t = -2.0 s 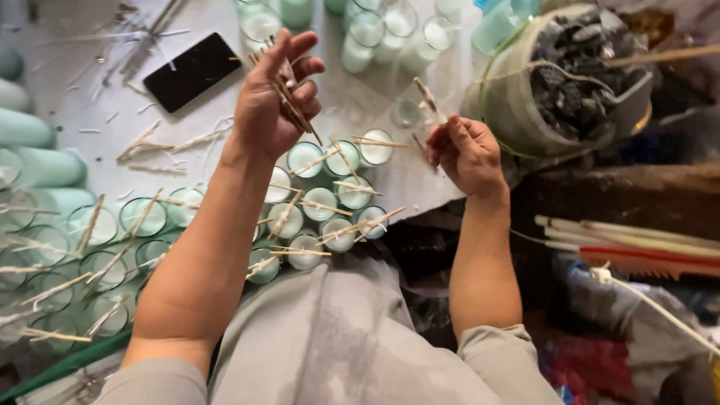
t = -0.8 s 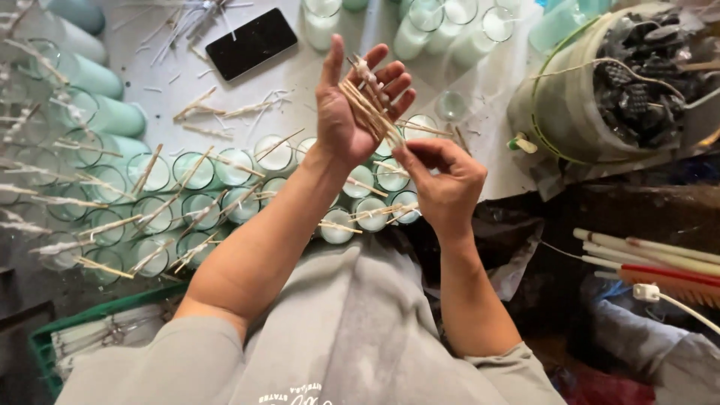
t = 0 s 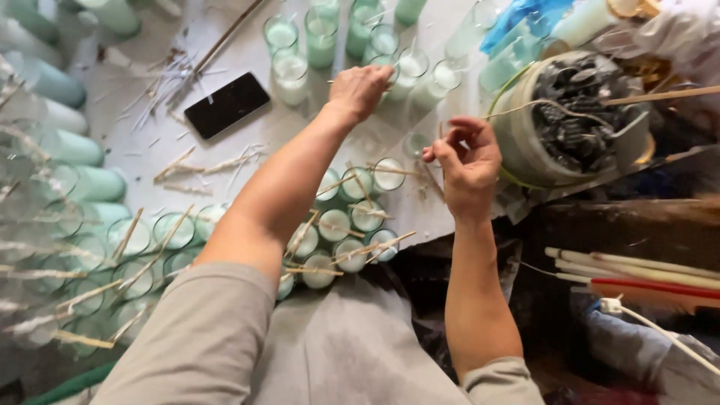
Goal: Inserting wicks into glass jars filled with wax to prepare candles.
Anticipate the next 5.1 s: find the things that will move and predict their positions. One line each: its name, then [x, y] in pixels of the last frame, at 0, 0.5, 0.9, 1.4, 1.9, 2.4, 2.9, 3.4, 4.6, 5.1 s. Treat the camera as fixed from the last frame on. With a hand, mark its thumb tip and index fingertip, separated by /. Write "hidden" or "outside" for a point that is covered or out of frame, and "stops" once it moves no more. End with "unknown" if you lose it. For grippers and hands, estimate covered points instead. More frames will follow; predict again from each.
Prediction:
bundle of wooden sticks: [357, 117] [371, 98] [347, 89] [354, 91] [386, 103] [344, 96] [343, 95] [342, 93] [346, 134] [362, 140]
glass jar of white wax: [380, 77] [376, 109] [361, 115] [361, 115] [361, 115] [361, 115] [361, 115] [353, 123] [403, 195] [405, 198]
wooden wick holder stick: [441, 133] [421, 125] [385, 99] [390, 103] [419, 111] [360, 110] [356, 104] [362, 114] [406, 192] [407, 192]
left hand: [389, 85]/[385, 81] [404, 126]/[400, 108] [383, 92]/[379, 89] [388, 94]/[387, 91] [391, 116]/[393, 105] [347, 99]/[347, 113] [351, 108]/[348, 108] [355, 110]/[342, 109] [347, 94]/[377, 100] [368, 104]/[387, 104]
right hand: [437, 139]/[449, 126] [418, 131]/[425, 124] [398, 105]/[390, 95] [401, 108]/[392, 97] [425, 119]/[418, 116] [364, 112]/[356, 109] [349, 105]/[353, 94] [366, 115]/[372, 106] [408, 216]/[407, 206] [371, 140]/[375, 119]

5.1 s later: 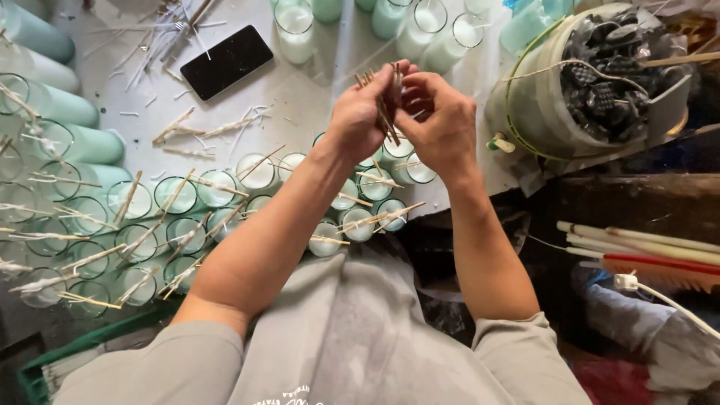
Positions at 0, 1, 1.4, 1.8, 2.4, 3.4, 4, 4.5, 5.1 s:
bundle of wooden sticks: [380, 107] [427, 38] [404, 43] [383, 47] [356, 46] [360, 44] hidden hidden hidden
glass jar of white wax: [423, 27] [434, 20] [405, 62] [386, 80] [379, 84] [379, 84] [387, 84] [473, 199] [449, 189]
wooden wick holder stick: [397, 85] [458, 83] [459, 106] [438, 81] [381, 60] [386, 69] [441, 134] [491, 193] [451, 187]
left hand: [388, 66]/[409, 66] [433, 43]/[443, 40] [384, 62]/[375, 75] [392, 55]/[386, 59] [379, 61]/[377, 61] [377, 65]/[379, 62] [359, 48]/[342, 54] [379, 71]/[371, 72] [428, 210]/[417, 215]
right hand: [392, 107]/[398, 83] [463, 88]/[460, 79] [463, 113]/[460, 103] [441, 84]/[439, 78] [392, 63]/[384, 62] [389, 60]/[391, 63] [418, 65]/[417, 72] [488, 212]/[491, 214] [451, 201]/[452, 206]

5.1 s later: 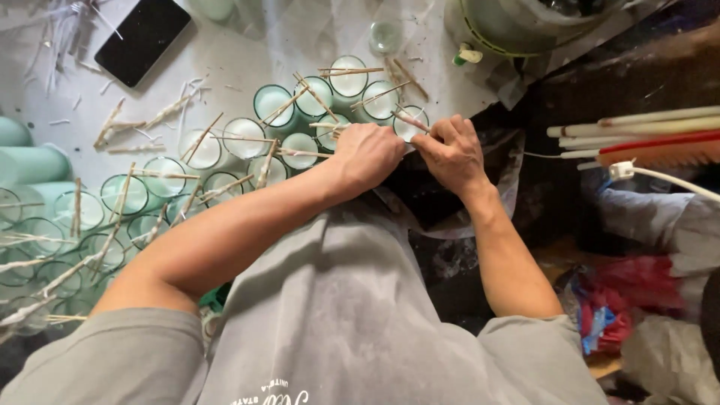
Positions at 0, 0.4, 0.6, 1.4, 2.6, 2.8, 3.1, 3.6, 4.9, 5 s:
bundle of wooden sticks: hidden hidden hidden [289, 74] outside outside [239, 11] [251, 29] outside outside
glass jar of white wax: [409, 124] [402, 131] [396, 134] hidden [384, 147] stops
glass jar of white wax: [212, 7] [212, 7] [212, 7] [212, 7] [212, 7] [212, 7] outside [248, 17] [256, 49] [256, 49]
wooden wick holder stick: [412, 121] [403, 131] [406, 137] hidden [384, 140] stops
wooden wick holder stick: hidden hidden hidden [309, 97] outside outside outside [363, 0] outside outside
left hand: [393, 153]/[384, 161] [385, 152]/[378, 159] [392, 156]/[382, 157] [237, 9]/[283, 15] outside outside outside [235, 17]/[238, 27] [238, 17]/[240, 14] [240, 20]/[242, 15]
right hand: [414, 137]/[416, 142] [409, 147]/[403, 149] [403, 151]/[401, 153] [310, 107]/[334, 106] [317, 19]/[307, 1] outside outside [378, 10]/[371, 7] outside outside

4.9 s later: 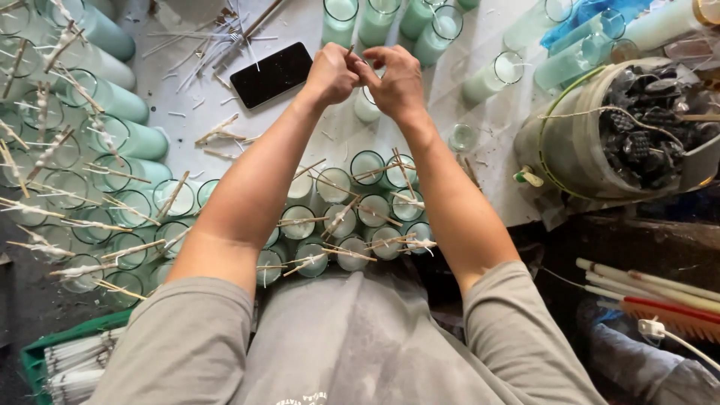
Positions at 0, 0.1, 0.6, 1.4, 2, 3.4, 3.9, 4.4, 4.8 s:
bundle of wooden sticks: [349, 53] [349, 52] [354, 43] [362, 60] hidden hidden hidden hidden hidden
glass jar of white wax: [367, 105] [367, 105] [373, 98] [481, 141] [469, 140] [451, 156] stops
wooden wick holder stick: [463, 183] [463, 183] [463, 183] [463, 183] [463, 183] [446, 182] [442, 184] [438, 186] [435, 188]
wooden wick holder stick: [366, 64] [367, 65] [383, 85] [484, 127] [463, 140] [453, 157] stops
left hand: [364, 78]/[366, 77] [365, 81]/[368, 77] [374, 75]/[352, 63] [386, 79]/[367, 84] [387, 90]/[362, 92] unknown
right hand: [355, 61]/[362, 55] [357, 60]/[359, 60] [368, 100]/[381, 79] [485, 152]/[495, 148] [473, 152]/[479, 160] [452, 185]/[455, 186] [410, 162]/[413, 161] [440, 177]/[448, 175] [486, 182]/[490, 175]

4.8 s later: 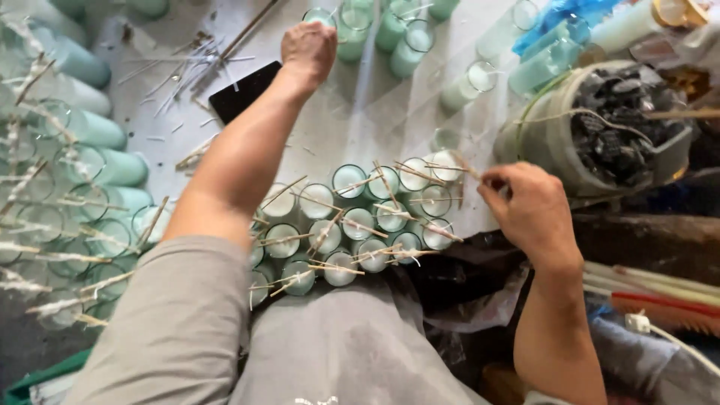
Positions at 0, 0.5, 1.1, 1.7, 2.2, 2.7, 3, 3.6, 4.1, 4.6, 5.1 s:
bundle of wooden sticks: hidden hidden [342, 65] [345, 72] [347, 76] [348, 75] [349, 74] hidden hidden hidden [350, 90]
glass jar of green wax: [319, 23] [374, 113] [371, 112] [368, 122] [365, 116] [365, 116] [365, 116] [365, 115] [530, 175] [474, 197] [462, 188]
wooden wick holder stick: [467, 168] [422, 101] [386, 79] [426, 98] [371, 100] [372, 102] [371, 98] [369, 99] [564, 179] [486, 197] [472, 189]
left hand: [315, 41]/[320, 47] [384, 101]/[385, 94] [384, 71]/[376, 58] [392, 98]/[386, 99] [361, 93]/[359, 94] [364, 99]/[364, 93] [365, 97]/[364, 94] [352, 86]/[352, 71] [329, 84]/[310, 88] [376, 102]/[371, 100] [369, 107]/[368, 102]
right hand: [481, 188]/[485, 181] [435, 118]/[435, 109] [399, 94]/[385, 80] [434, 110]/[427, 106] [383, 101]/[374, 101] [376, 91]/[377, 86] [375, 96]/[375, 98] [360, 126]/[371, 62] [519, 187]/[583, 154] [464, 216]/[495, 162] [459, 208]/[477, 156]

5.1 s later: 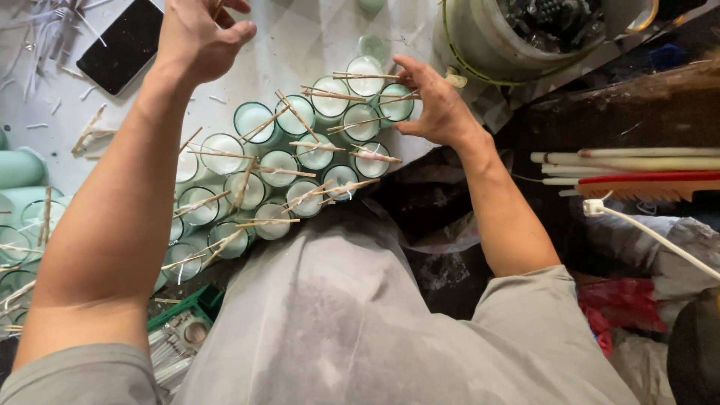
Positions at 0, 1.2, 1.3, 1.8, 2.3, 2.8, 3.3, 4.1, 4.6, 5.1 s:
glass jar of green wax: hidden outside [245, 11] [254, 44] [254, 44] [254, 44] [254, 44] [245, 44] [458, 76] [408, 147]
wooden wick holder stick: hidden [397, 97] [392, 81] [239, 13] outside [283, 11] [239, 15] [245, 29] [485, 69] [410, 145]
left hand: [252, 25]/[249, 18] outside [229, 22]/[233, 31] [233, 7]/outside outside [231, 2]/[238, 6] [230, 13]/[230, 5] outside [117, 49]/[98, 50] [275, 72]/[259, 75]
right hand: [397, 128]/[397, 58] [372, 97]/[386, 92] [363, 84]/[373, 78] [252, 37]/[255, 22] outside [294, 18]/[289, 14] [245, 15]/[238, 13] [252, 42]/[261, 35] [457, 109]/[469, 101] [412, 160]/[414, 162]

